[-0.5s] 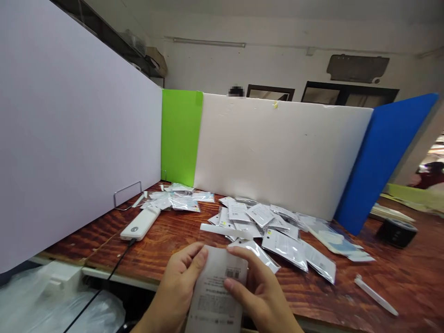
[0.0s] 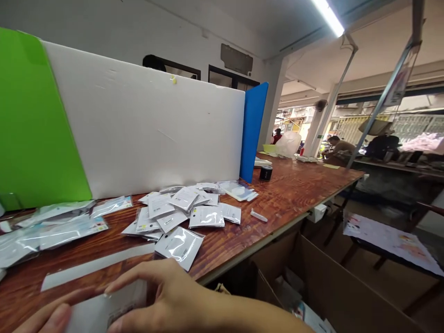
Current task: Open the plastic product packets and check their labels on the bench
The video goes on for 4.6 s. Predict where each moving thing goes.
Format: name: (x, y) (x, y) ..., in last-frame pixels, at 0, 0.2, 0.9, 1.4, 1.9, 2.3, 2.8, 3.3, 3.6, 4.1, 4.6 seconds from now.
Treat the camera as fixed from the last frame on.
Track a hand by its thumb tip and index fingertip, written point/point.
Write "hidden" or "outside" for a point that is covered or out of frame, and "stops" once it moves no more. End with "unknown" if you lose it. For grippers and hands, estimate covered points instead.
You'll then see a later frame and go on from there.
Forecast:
white labelled plastic packet: (104, 310) (101, 307) outside outside outside outside outside outside outside (156, 330) outside
right hand: outside/(98, 293) (110, 325)/(108, 278) (123, 310)/(101, 320) (198, 229)/(187, 235) unknown

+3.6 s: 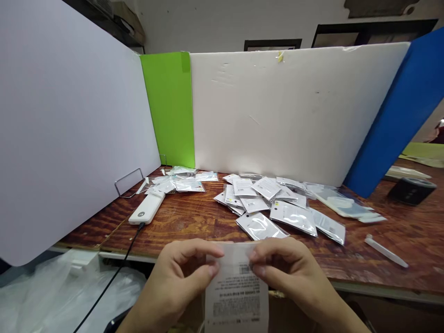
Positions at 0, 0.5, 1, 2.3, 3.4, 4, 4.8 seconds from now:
white labelled plastic packet: (237, 290) (242, 277) (230, 282) (248, 204) (248, 204) hidden hidden
white labelled plastic packet: hidden hidden hidden hidden (211, 258) (230, 230) (227, 254)
left hand: (218, 260)/(222, 259) (216, 258)/(226, 239) (212, 243)/(217, 235) unknown
right hand: (261, 269)/(254, 264) (239, 255)/(244, 237) (248, 263)/(239, 258) unknown

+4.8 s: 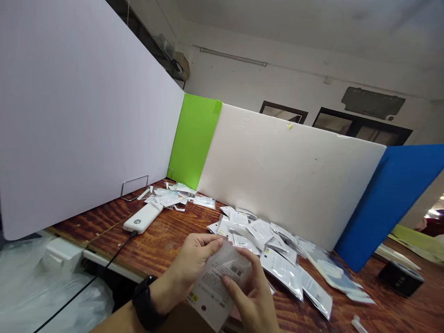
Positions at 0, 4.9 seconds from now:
white labelled plastic packet: (221, 284) (243, 319)
right hand: (227, 273)/(235, 250) (256, 275)/(252, 266)

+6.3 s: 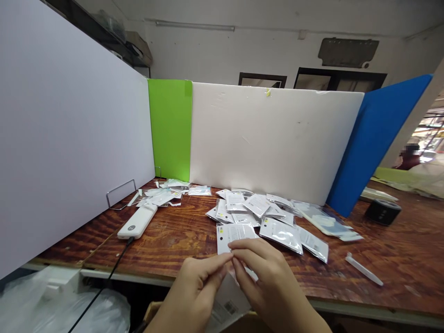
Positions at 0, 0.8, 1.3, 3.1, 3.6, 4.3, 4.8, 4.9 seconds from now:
white labelled plastic packet: (228, 301) (228, 288) (226, 292) (222, 282) (219, 299) (232, 311) (236, 316) (234, 316)
left hand: (233, 264)/(249, 264) (223, 267)/(242, 270) (224, 264)/(243, 272) unknown
right hand: (239, 256)/(227, 258) (238, 256)/(234, 270) (239, 255)/(237, 268) (249, 252)/(239, 250) (246, 264)/(235, 264) (254, 266)/(249, 269) (268, 277)/(262, 286) (270, 279)/(262, 287)

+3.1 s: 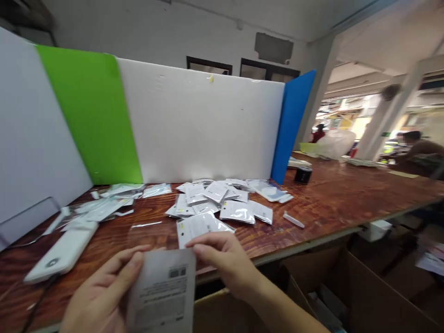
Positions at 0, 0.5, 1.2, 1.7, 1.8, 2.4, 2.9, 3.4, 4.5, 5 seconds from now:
white labelled plastic packet: (163, 292) (160, 313) (178, 317) (177, 324) (174, 325) (173, 312) (187, 290) (171, 308) hidden hidden
right hand: (193, 247)/(186, 247) (191, 261)/(181, 264) (204, 257)/(198, 263) (215, 264)/(205, 278) (215, 266)/(203, 279) (202, 265)/(205, 266) (186, 258)/(205, 247) (193, 262)/(195, 263) (181, 327)/(165, 325) (174, 329)/(167, 324)

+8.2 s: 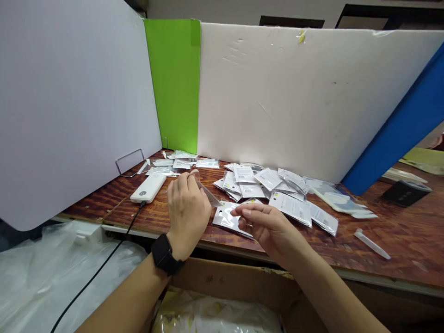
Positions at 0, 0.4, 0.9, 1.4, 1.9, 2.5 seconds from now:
white labelled plastic packet: (208, 193) (208, 193) (210, 195) (224, 198) (241, 220) (239, 232)
right hand: (242, 210)/(238, 211) (238, 218)/(237, 221) (242, 236)/(245, 245) (237, 222)/(240, 200) (256, 212)/(252, 207) (244, 226)/(247, 207)

